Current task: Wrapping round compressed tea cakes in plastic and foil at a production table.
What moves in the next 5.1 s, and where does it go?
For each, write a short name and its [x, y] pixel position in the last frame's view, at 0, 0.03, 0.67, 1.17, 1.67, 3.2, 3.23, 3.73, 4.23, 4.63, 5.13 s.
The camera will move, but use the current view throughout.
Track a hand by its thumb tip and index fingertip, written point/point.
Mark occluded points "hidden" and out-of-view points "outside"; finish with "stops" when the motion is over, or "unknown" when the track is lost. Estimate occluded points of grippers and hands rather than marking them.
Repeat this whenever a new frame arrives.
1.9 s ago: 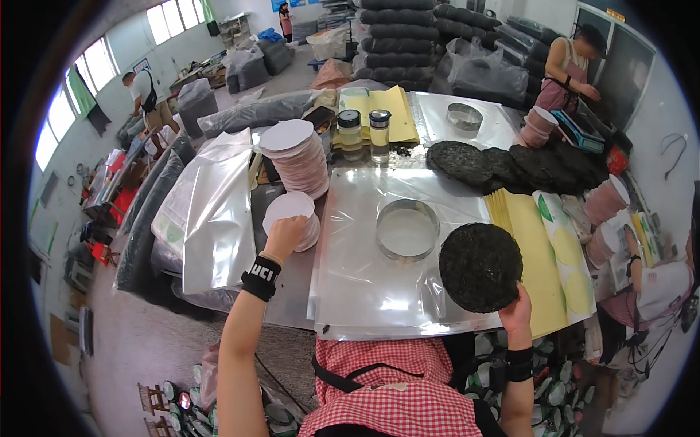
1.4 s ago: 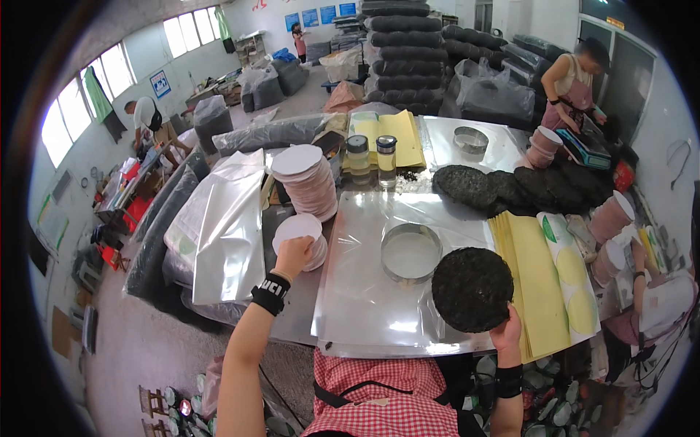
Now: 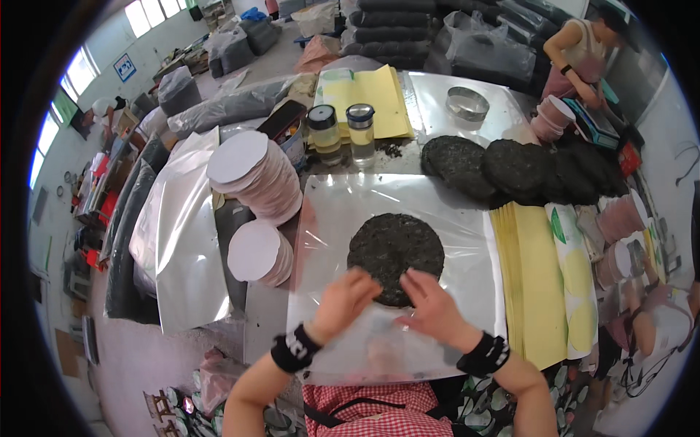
dark round tea cake: [396, 257] [393, 258] [393, 266] [390, 271] [387, 284] [383, 280] stops
clear plastic wrapping sheet: [396, 268] [396, 268] [396, 268] [392, 279] stops
left hand: [382, 302]/[379, 287] [381, 290]/[378, 269] [383, 282]/[385, 248] [307, 315]/[307, 302] [387, 332]/[376, 297] [326, 274]/[324, 267] [329, 284]/[325, 274] [449, 362]/[442, 321] [463, 329]/[468, 339] [445, 333]/[456, 337] [399, 305]/[385, 287]
right hand: [400, 311]/[406, 269] [400, 311]/[408, 263] [401, 264]/[404, 247] [376, 305]/[365, 268] [449, 298]/[460, 281] [397, 367]/[395, 363] [402, 374]/[400, 372] [467, 194]/[460, 194] [411, 240]/[414, 244] [424, 227]/[428, 233] [448, 332]/[455, 314]

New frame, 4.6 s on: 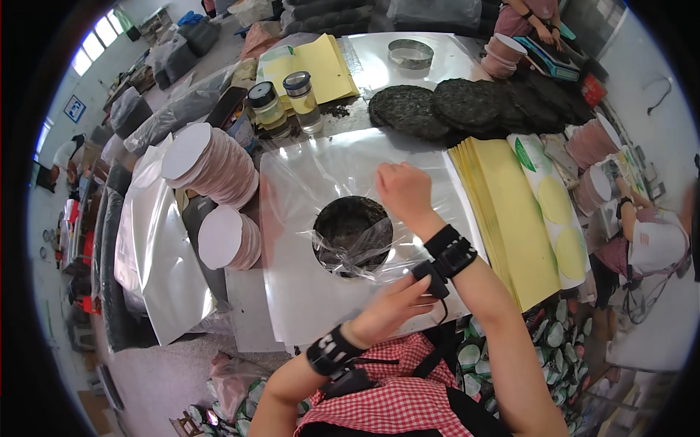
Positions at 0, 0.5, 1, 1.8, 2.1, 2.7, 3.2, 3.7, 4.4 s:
dark round tea cake: [352, 236] [356, 232] [357, 236] [355, 236] [353, 238] [348, 239] [350, 240] [355, 235] [368, 238]
clear plastic wrapping sheet: [357, 234] [361, 235] [365, 235] [358, 231] [360, 235] [348, 240] [350, 241] [362, 233] [371, 236]
round green label: hidden hidden hidden hidden [527, 157] [527, 157] [525, 155] [347, 238] [356, 235]
left hand: [422, 276]/[436, 280] [373, 258]/[355, 241] [350, 252]/[352, 238] [354, 240]/[346, 221] [356, 242]/[345, 223] [366, 258]/[351, 223] [373, 257]/[355, 220] [342, 243]/[363, 225] [329, 245]/[327, 220]
right hand: [382, 174]/[387, 179] [429, 277]/[431, 257] [381, 267]/[400, 228] [373, 223]/[360, 222] [354, 269]/[350, 258] [396, 213]/[398, 212] [520, 163]/[520, 160] [368, 273]/[375, 252] [345, 262]/[329, 232]

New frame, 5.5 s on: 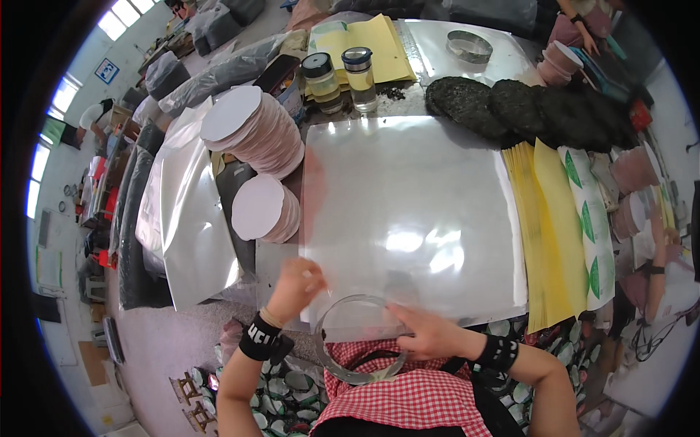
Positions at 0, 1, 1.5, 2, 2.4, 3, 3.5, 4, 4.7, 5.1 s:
dark round tea cake: [465, 107] [464, 103] [504, 139] [412, 215] [408, 221] [411, 218] [407, 220] [408, 225] stops
metal ring mold: [362, 339] [411, 227] stops
clear plastic wrapping sheet: [407, 224] [408, 222] [408, 222] [408, 222] [408, 222] [408, 222] [408, 215] [412, 215] [413, 205] [396, 228]
white paper disc: hidden hidden hidden [281, 214] [295, 221] stops
left hand: [325, 289]/[322, 286] [263, 233]/[262, 224] [269, 238]/[269, 229] [395, 281]/[402, 273] [397, 242]/[395, 193] [368, 304]/[365, 287] [422, 277]/[402, 237] [406, 242]/[399, 236] [421, 242]/[405, 203] [401, 235]/[383, 212]
right hand: [403, 352]/[407, 338] [473, 136]/[473, 113] [529, 161]/[523, 150] [423, 265]/[416, 236] [419, 218]/[420, 193] [422, 242]/[421, 197] [439, 290]/[441, 261] [438, 263]/[456, 235] [475, 183]/[465, 177] [409, 234]/[396, 226]

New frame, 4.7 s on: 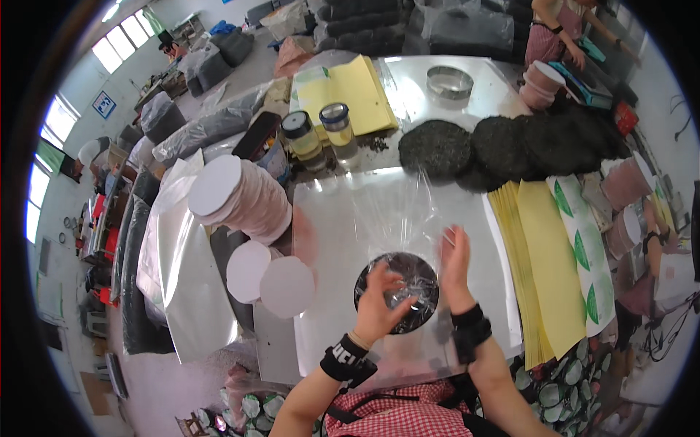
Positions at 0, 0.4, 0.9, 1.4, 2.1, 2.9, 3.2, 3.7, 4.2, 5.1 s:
dark round tea cake: [396, 292] [395, 295] [401, 295] [391, 290] [392, 289] [394, 289] [397, 288] [399, 288] [309, 387] hidden
metal ring mold: [396, 293] [396, 293] [396, 293] [396, 293] [396, 293] [396, 293] [396, 293] [399, 290] [428, 317] [414, 292]
clear plastic wrapping sheet: [399, 262] [382, 291] [403, 290] [395, 289] [396, 288] [398, 286] [401, 283] [403, 286] [310, 386] hidden
round green label: [598, 299] [598, 299] [598, 299] [598, 299] [599, 297] [449, 293] [388, 298] [394, 292] [304, 391] hidden
left hand: [409, 299]/[390, 263] [387, 297]/[369, 275] [417, 315]/[407, 279] [406, 313]/[395, 272] [406, 310]/[396, 270] [412, 306]/[404, 271] [412, 312]/[414, 283] [363, 304]/[360, 288] [386, 338]/[378, 312] [319, 371]/[303, 372]
right hand: [459, 233]/[449, 227] [393, 299]/[381, 291] [413, 296]/[412, 290] [533, 283]/[535, 275] [592, 306]/[597, 303] [439, 321]/[456, 277] [399, 333]/[415, 280] [376, 316]/[366, 282] [392, 323]/[387, 313] [475, 350]/[482, 318]

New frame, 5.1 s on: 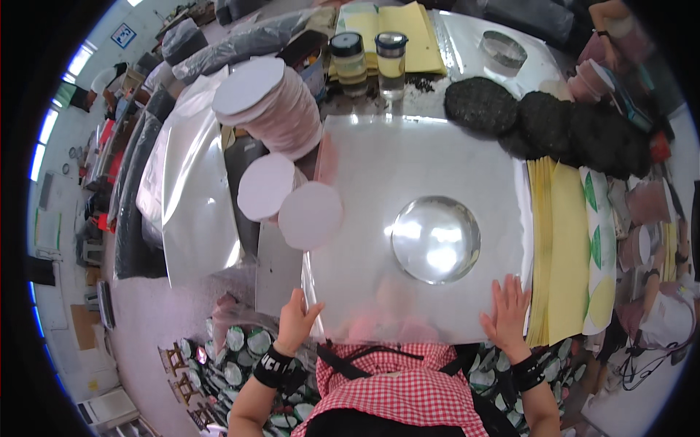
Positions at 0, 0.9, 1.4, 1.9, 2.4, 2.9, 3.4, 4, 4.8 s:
dark round tea cake: [545, 122] [545, 122] [545, 122] [545, 122] [543, 105] [462, 179] [425, 219] [422, 217] [430, 218]
metal ring mold: [435, 239] [431, 239] [391, 278] [424, 222] stops
clear plastic wrapping sheet: [418, 229] [420, 228] [419, 229] [421, 226] [421, 226] [421, 226] [421, 226] [421, 226] [430, 220]
white paper disc: [311, 215] [311, 215] [311, 215] [328, 221] [325, 219] [424, 227] hidden hidden hidden
left hand: [321, 305]/[303, 303] [329, 320]/[324, 308] [341, 313]/[345, 306] [328, 259]/[319, 228] [319, 254]/[321, 231] [408, 265]/[411, 244] [408, 249]/[416, 183] [405, 239]/[415, 199] [425, 278]/[418, 224]
right hand: [483, 314]/[497, 282] [445, 293]/[460, 254] [409, 311]/[414, 278] [486, 338]/[485, 328] [556, 128]/[561, 129] [505, 200]/[508, 194] [435, 236]/[440, 188] [425, 230]/[431, 194] [511, 233]/[535, 221]

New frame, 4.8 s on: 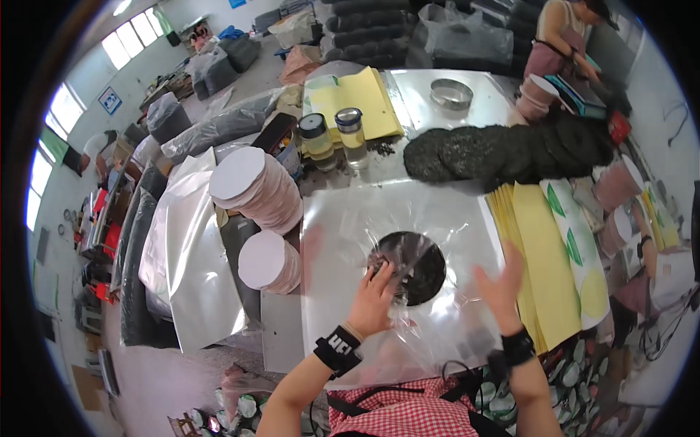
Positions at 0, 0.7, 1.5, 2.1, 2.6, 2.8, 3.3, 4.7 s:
metal ring mold: [406, 269] [406, 269] [406, 269] [406, 269] [406, 269] [406, 269] [406, 269] [399, 326]
round green label: [582, 245] [582, 245] [582, 245] [582, 245] [578, 244] [622, 274] [400, 276] hidden
left hand: [413, 321]/[398, 275] [374, 280]/[358, 261] [407, 296]/[405, 262] [416, 301]/[405, 261] [411, 303]/[399, 262] [416, 296]/[406, 261] [383, 275]/[402, 259] [342, 373]/[338, 367]
right hand: [483, 264]/[502, 247] [402, 280]/[406, 257] [409, 293]/[403, 288] [420, 286]/[420, 281] [573, 261]/[573, 256] [625, 281]/[626, 279] [408, 319]/[416, 275] [422, 341]/[420, 311]

